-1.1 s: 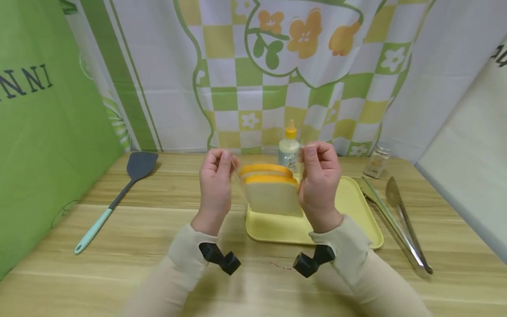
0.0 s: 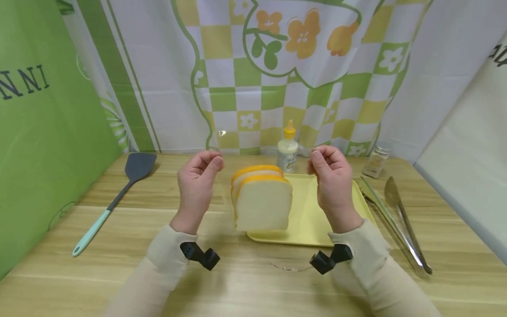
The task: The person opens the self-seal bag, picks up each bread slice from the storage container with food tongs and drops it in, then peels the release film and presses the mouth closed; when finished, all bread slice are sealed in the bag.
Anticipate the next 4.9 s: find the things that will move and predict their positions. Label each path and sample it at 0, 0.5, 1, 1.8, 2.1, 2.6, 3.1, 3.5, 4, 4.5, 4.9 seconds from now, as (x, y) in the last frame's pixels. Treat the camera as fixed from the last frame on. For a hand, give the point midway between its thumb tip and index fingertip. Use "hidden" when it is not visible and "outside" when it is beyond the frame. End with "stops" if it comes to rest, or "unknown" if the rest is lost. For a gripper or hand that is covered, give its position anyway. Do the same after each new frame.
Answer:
clear self-seal bag with bread slices: (265, 192) (265, 196) (265, 199) (265, 201) (265, 203) (266, 200) (266, 199) (260, 202) (248, 206) (247, 204) (246, 203)
left hand: (225, 156) (225, 160) (222, 161) (217, 166) (214, 163) (222, 166) (227, 164) (239, 163) (248, 163) (244, 164) (239, 162)
right hand: (315, 151) (319, 157) (320, 159) (325, 167) (326, 169) (325, 175) (331, 173) (319, 170) (252, 173) (267, 184) (281, 185)

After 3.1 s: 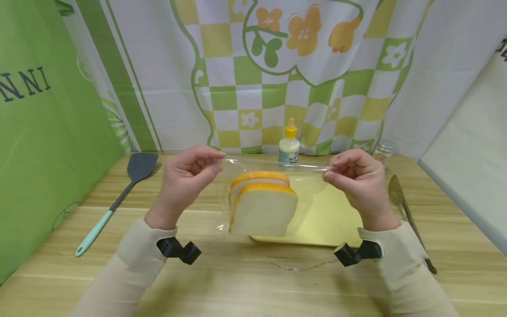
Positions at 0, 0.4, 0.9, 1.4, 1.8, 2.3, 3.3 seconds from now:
clear self-seal bag with bread slices: (267, 199) (261, 201) (249, 207) (248, 204) (247, 203) (245, 200) (202, 214)
left hand: (227, 164) (239, 163) (248, 163) (244, 164) (239, 162) (226, 158) (167, 168)
right hand: (332, 172) (321, 169) (253, 173) (268, 183) (282, 185) (297, 180) (249, 185)

